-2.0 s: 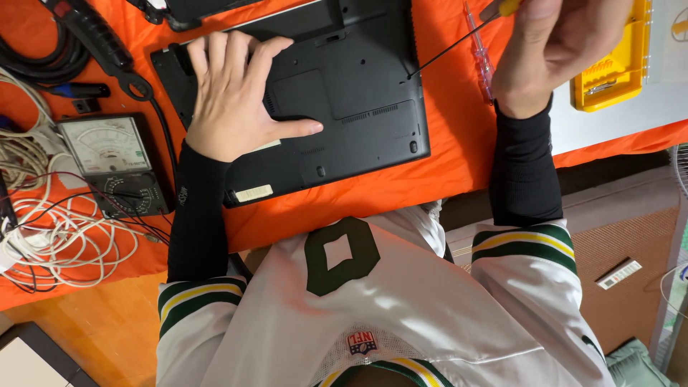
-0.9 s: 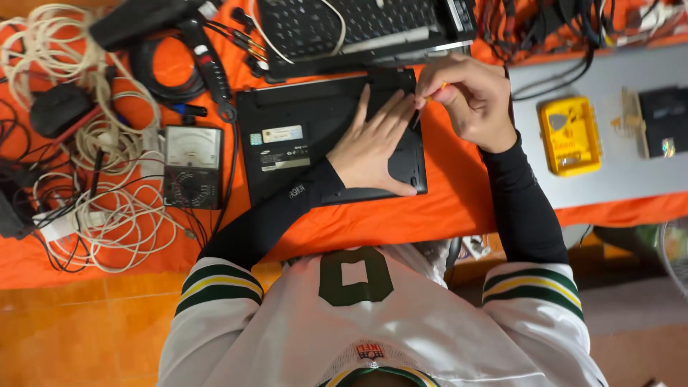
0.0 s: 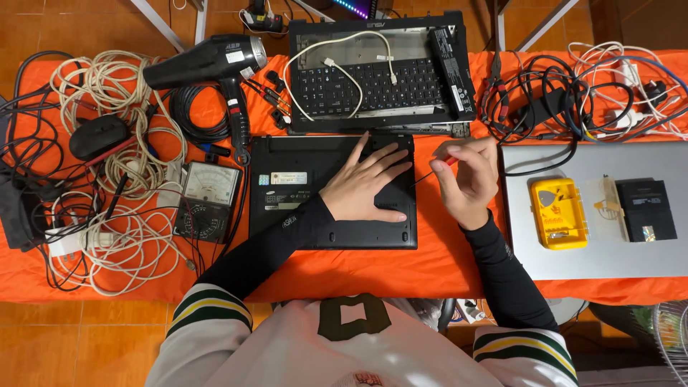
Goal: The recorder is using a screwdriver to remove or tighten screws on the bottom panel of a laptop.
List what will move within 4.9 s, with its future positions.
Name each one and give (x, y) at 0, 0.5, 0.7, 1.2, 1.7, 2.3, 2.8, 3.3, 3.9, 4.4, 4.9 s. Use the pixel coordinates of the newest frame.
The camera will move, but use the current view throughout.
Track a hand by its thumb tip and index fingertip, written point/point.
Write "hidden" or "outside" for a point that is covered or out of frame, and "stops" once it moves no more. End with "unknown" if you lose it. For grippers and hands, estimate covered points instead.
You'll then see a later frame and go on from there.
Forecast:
yellow and red handled screwdriver: (440, 168) (442, 168) (442, 164) (445, 162) (448, 162) (454, 162) (447, 161) (444, 166) (441, 172) (439, 182) (438, 184)
left hand: (404, 220)/(406, 163) (403, 221)/(406, 162) (402, 220)/(407, 164) (384, 211)/(394, 158) (385, 209)/(397, 159) (386, 207)/(398, 155) (386, 212)/(394, 155) (384, 211)/(382, 142) (378, 217)/(382, 146) (380, 222)/(385, 151) (380, 221)/(387, 151)
right hand: (433, 163)/(449, 149) (436, 161)/(454, 146) (445, 162)/(461, 141) (442, 160)/(461, 140) (442, 161)/(463, 139) (450, 160)/(467, 134) (451, 165)/(460, 140) (442, 168)/(456, 138) (448, 170)/(460, 142) (432, 177)/(451, 155) (432, 180)/(449, 160)

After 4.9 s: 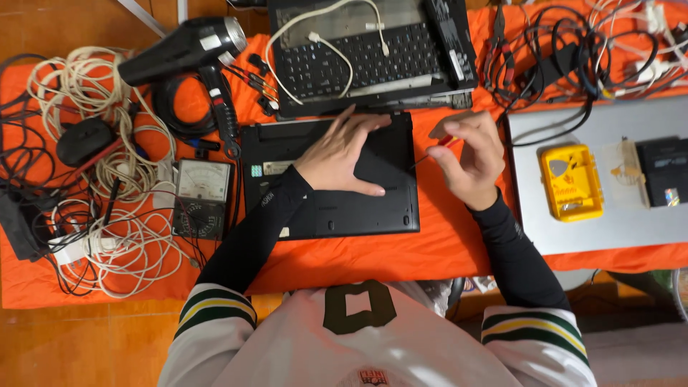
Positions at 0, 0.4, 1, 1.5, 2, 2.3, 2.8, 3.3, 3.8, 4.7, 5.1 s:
left hand: (381, 193)/(383, 117) (379, 195)/(377, 125) (380, 193)/(382, 118) (380, 196)/(384, 121) (378, 199)/(383, 122) (378, 199)/(382, 124) (376, 199)/(383, 126) (377, 200)/(382, 128) (380, 202)/(386, 128) (379, 207)/(381, 136) (376, 207)/(377, 134)

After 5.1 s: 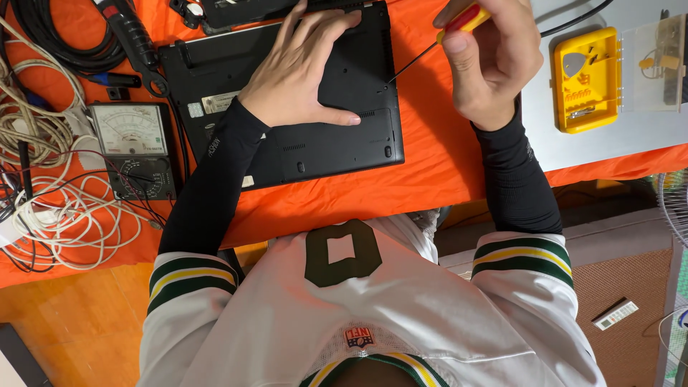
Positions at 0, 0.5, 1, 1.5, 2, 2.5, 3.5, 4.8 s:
left hand: (356, 122)/(352, 15) (357, 118)/(354, 8) (355, 119)/(351, 3) (353, 122)/(356, 9) (355, 123)/(356, 10) (354, 120)/(357, 6) stops
right hand: (447, 37)/outside (450, 32)/outside (460, 28)/outside (440, 38)/outside (430, 42)/outside (441, 36)/outside (430, 38)/outside (435, 39)/outside

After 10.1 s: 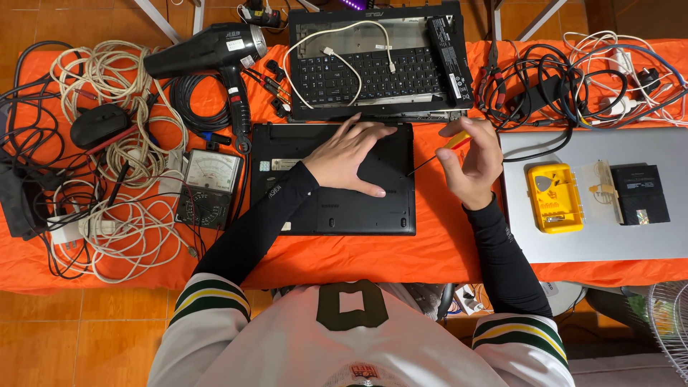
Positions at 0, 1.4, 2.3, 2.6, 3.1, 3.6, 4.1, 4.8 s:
yellow and red handled screwdriver: (446, 147) (448, 147) (446, 149) (448, 146) (439, 139) (437, 134) stops
left hand: (383, 198)/(392, 127) (383, 198)/(392, 128) (382, 198)/(391, 133) (383, 198)/(392, 137) outside/(337, 362) outside/(336, 386) outside/(326, 384) outside/(314, 364)
right hand: (441, 146)/(462, 117) (450, 141)/(466, 112) (438, 146)/(458, 123) (452, 142)/(464, 117) (441, 134)/(449, 112) (439, 127)/(453, 105) stops

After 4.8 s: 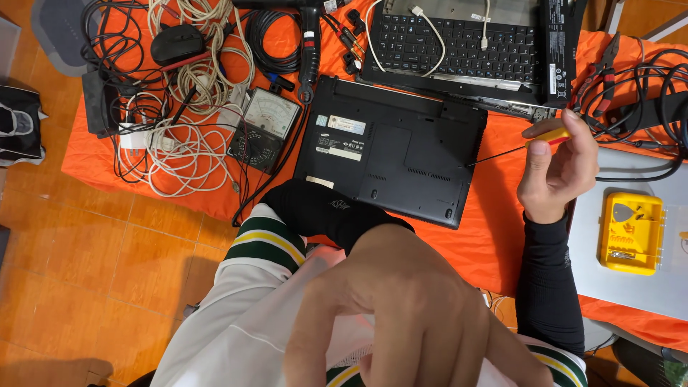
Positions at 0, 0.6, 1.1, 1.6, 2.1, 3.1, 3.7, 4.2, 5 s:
left hand: outside/(357, 340) (338, 332)/(370, 293) (444, 156)/(463, 115) (442, 160)/(464, 119) (440, 161)/(462, 121) (440, 159)/(463, 119) (441, 160)/(463, 119) stops
right hand: (536, 138)/(565, 115) (524, 131)/(562, 109) (530, 143)/(558, 119) (521, 148)/(559, 130) (520, 149)/(554, 133) (535, 150)/(566, 128) (535, 153)/(574, 133) (527, 151)/(561, 133) (533, 149)/(567, 120)

